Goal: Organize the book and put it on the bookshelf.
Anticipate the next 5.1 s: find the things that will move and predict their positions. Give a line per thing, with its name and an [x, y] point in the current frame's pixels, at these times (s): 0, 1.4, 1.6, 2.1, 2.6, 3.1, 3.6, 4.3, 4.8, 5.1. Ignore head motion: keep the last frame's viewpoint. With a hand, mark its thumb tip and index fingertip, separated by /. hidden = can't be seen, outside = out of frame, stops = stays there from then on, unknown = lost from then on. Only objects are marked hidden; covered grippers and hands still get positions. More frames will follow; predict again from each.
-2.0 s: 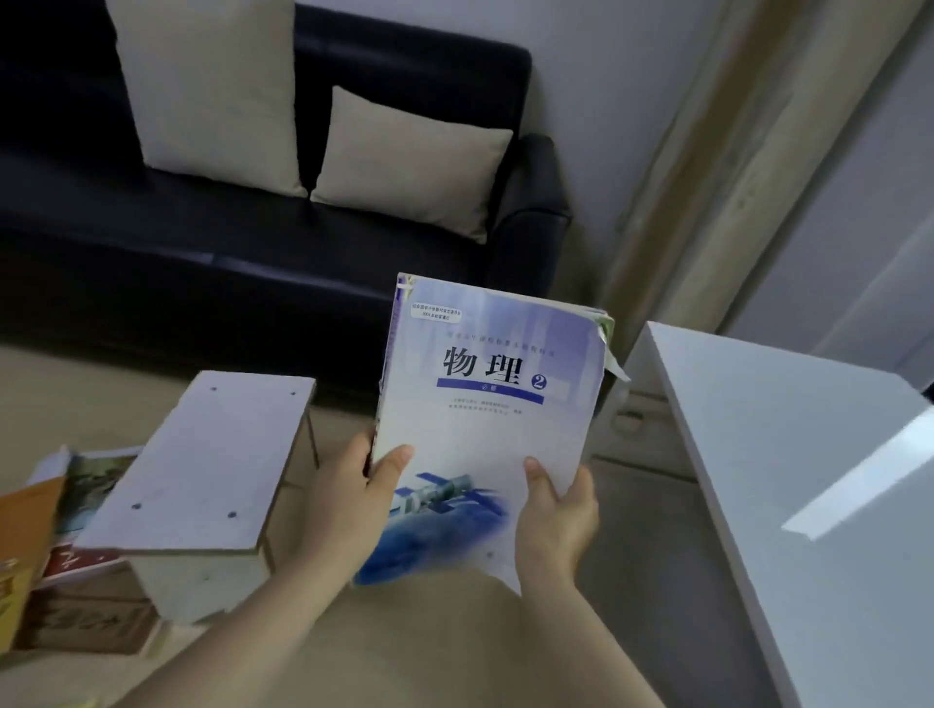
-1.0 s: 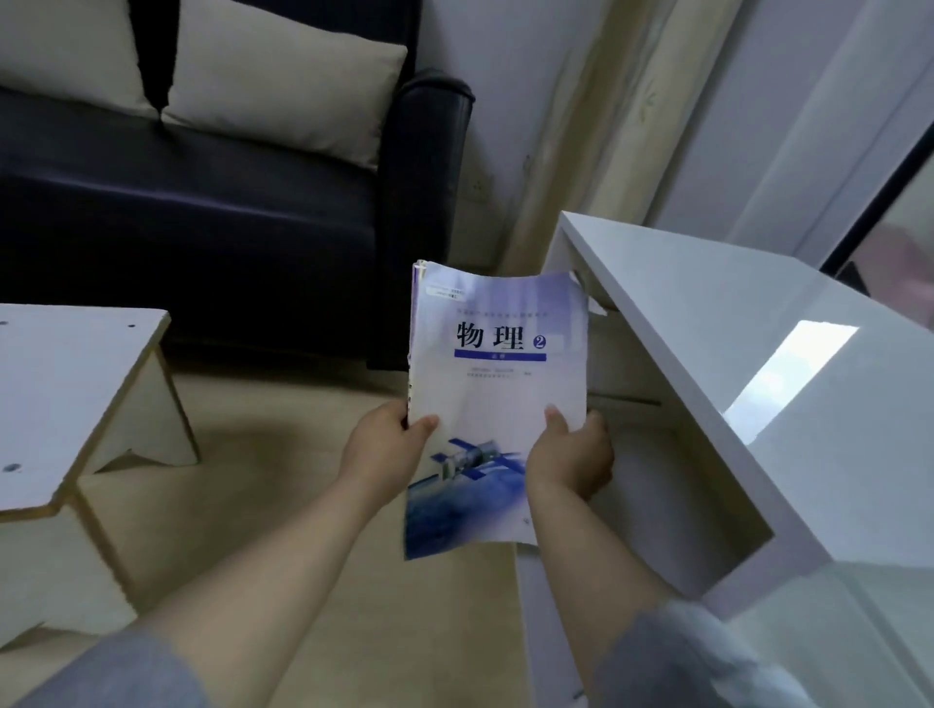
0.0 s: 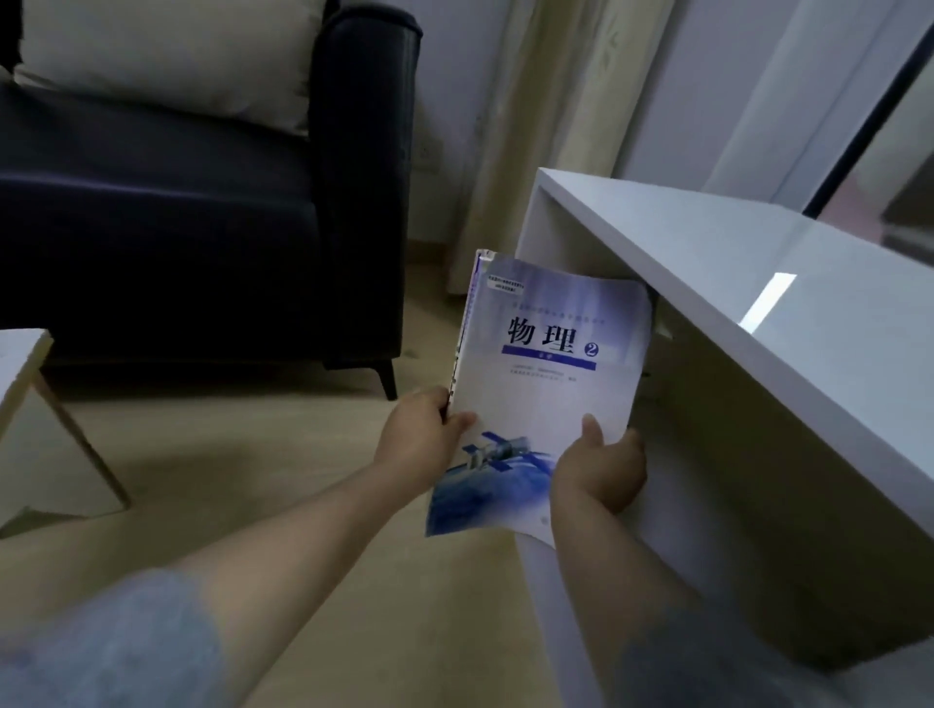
white and purple physics textbook bundle: [540, 394] [568, 348] [572, 341] [572, 330] [581, 326] [588, 322] [588, 323] [590, 322] [590, 332] [590, 332]
left hand: [471, 408]/[461, 412] [512, 379]/[508, 377] [519, 372]/[516, 372] [527, 357]/[524, 356] [515, 363]/[522, 361] [522, 362]/[531, 353] [520, 370]/[527, 366] [513, 379]/[505, 368] [413, 419]/[403, 407] [341, 496]/[334, 481]
right hand: [595, 416]/[608, 429] [510, 446]/[581, 417] [518, 436]/[586, 409] [524, 422]/[587, 400] [540, 419]/[596, 415] [559, 414]/[606, 403] [547, 419]/[599, 403] [556, 416]/[601, 410] [489, 425]/[515, 415] [425, 462]/[447, 445]

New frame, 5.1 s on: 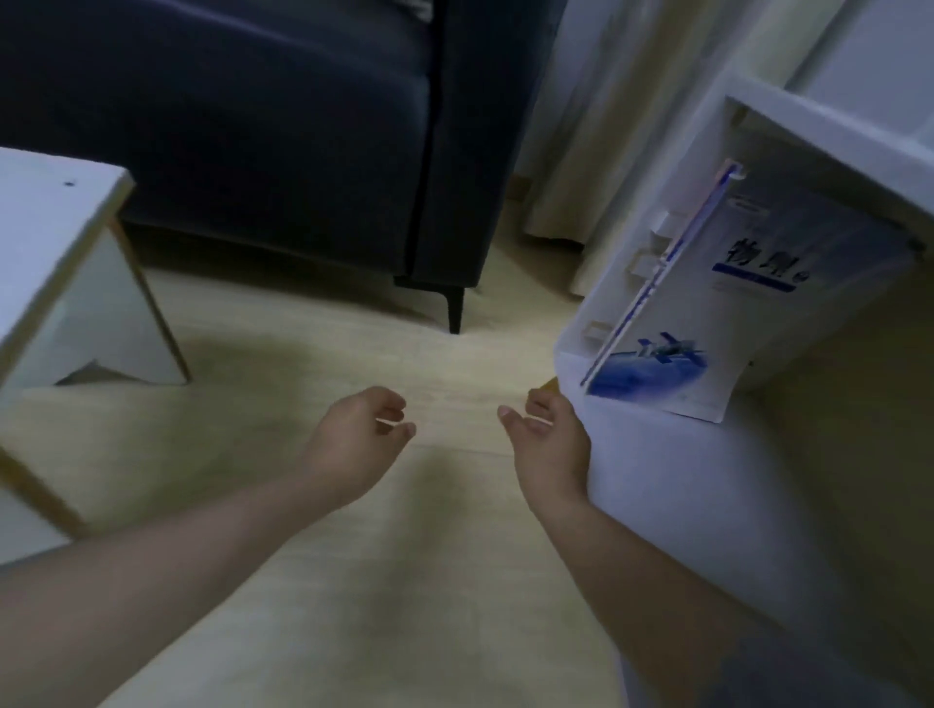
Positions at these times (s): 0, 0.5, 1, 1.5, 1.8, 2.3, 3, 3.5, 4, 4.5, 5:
left hand: [411, 420]/[403, 403] [203, 596]/[197, 574] outside outside unknown
right hand: [504, 403]/[527, 391] [264, 520]/[282, 479] outside/[98, 669] outside outside outside outside outside outside outside outside

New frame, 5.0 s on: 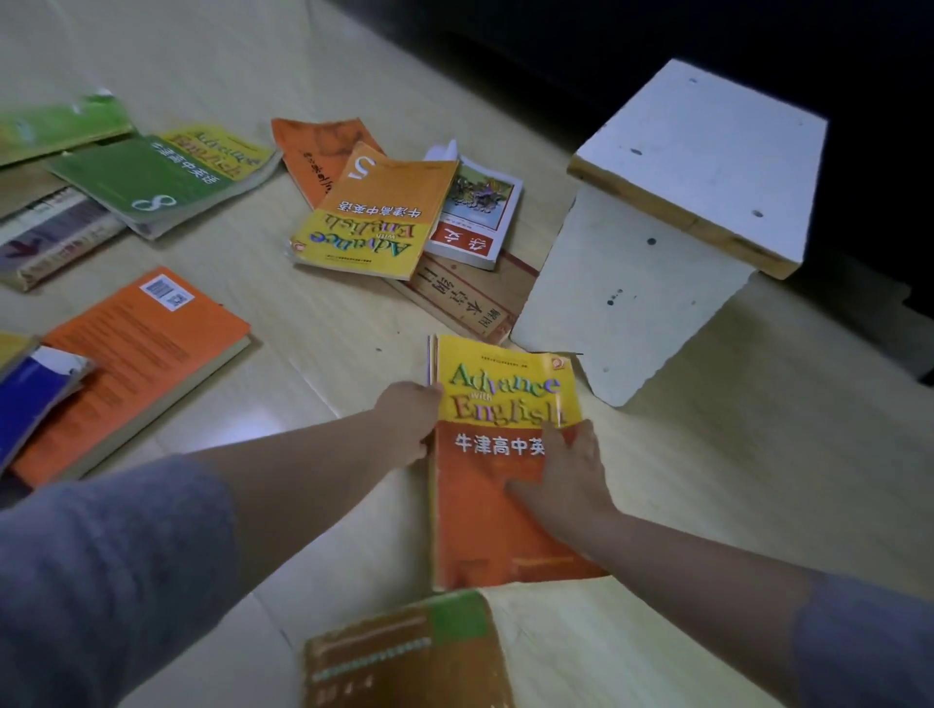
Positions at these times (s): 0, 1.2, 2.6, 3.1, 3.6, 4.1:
red and yellow English textbook 6: [508, 460] [464, 409] stops
blue and yellow English textbook 9: [12, 350] [12, 350] [253, 476] [471, 537] [526, 522] [539, 477]
left hand: [438, 386]/[435, 410] [15, 434]/[20, 434] [384, 497]/[387, 486] [441, 457]/[421, 411] [472, 437]/[472, 465] [455, 428]/[454, 456]
right hand: [501, 476]/[544, 423] [265, 528]/[264, 465] [400, 464]/[396, 484] [526, 418]/[510, 421] [602, 420]/[623, 434] [583, 504]/[591, 504]

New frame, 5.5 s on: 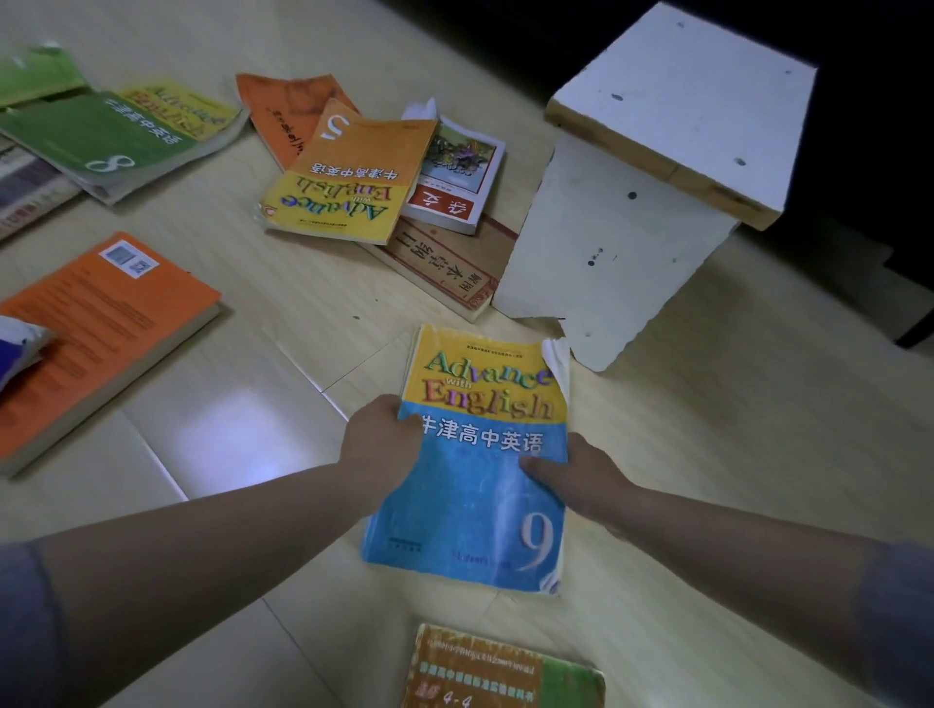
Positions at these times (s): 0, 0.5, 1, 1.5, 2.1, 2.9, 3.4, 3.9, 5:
blue and yellow English textbook 9: [474, 455] [502, 438] [540, 396] [549, 397] [604, 395] outside outside outside outside
left hand: [407, 417]/[410, 430] [429, 420]/[411, 411] [472, 391]/[458, 358] [477, 393]/[466, 359] [530, 403]/[525, 387] outside outside outside outside
right hand: [514, 452]/[519, 446] [553, 462]/[565, 419] [611, 398]/[619, 362] [589, 410]/[602, 380] [656, 424]/[660, 409] outside outside outside outside

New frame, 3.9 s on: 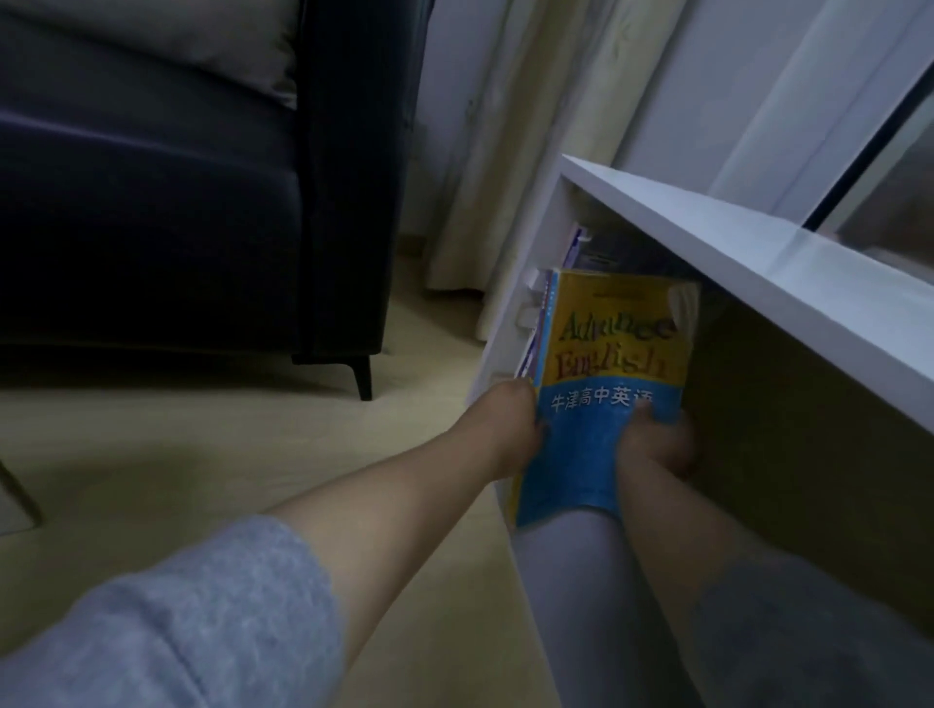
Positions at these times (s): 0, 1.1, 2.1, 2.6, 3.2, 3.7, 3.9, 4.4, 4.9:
blue and yellow English textbook 9: [601, 394] [595, 367] [599, 364] [606, 369] [597, 362] [598, 361] [598, 361] [600, 360] [607, 364]
left hand: [542, 414]/[529, 403] [516, 396]/[516, 393] [521, 401]/[509, 392] [518, 406]/[501, 384] [533, 406]/[509, 394] [529, 403]/[515, 402] [527, 404]/[518, 404] [533, 410]/[523, 416] [518, 415]/[509, 415]
right hand: [649, 395]/[666, 407] [574, 435]/[626, 460] [555, 433]/[596, 440] [561, 434]/[603, 439] [557, 435]/[612, 434] [563, 433]/[614, 431] [565, 430]/[614, 427] [576, 426]/[612, 427] [576, 437]/[610, 436]

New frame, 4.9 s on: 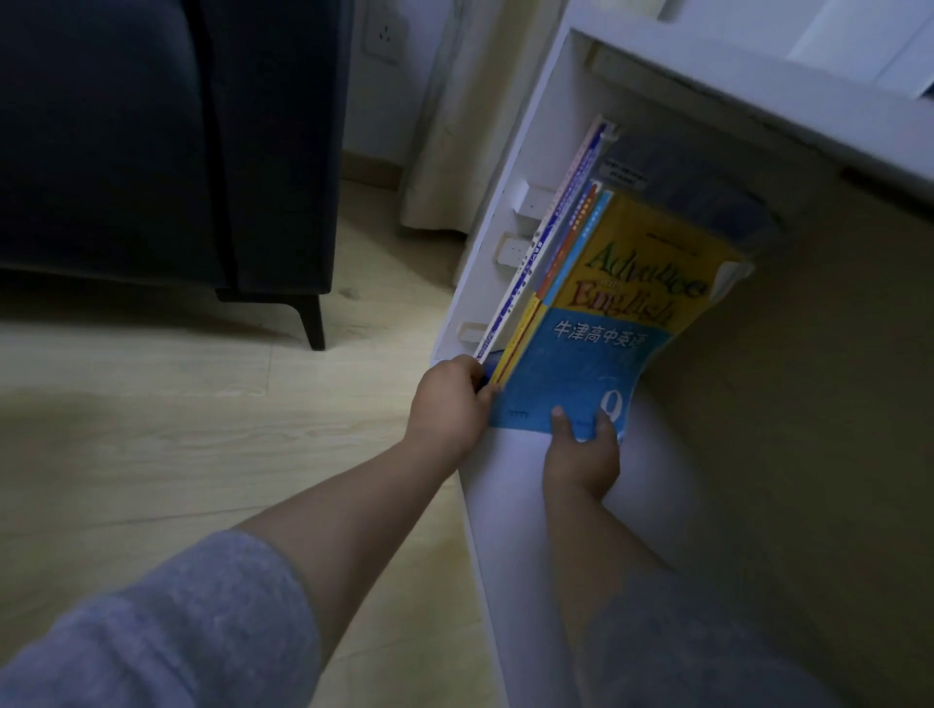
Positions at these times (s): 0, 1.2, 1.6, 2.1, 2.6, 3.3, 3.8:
blue and yellow English textbook 9: [610, 318] [654, 355] [654, 355] [654, 355] [654, 355] hidden hidden
left hand: [493, 377]/[483, 377] [299, 428]/[279, 403] outside unknown
right hand: [562, 406]/[602, 406] [386, 451]/[408, 426] [15, 597]/[66, 506] unknown

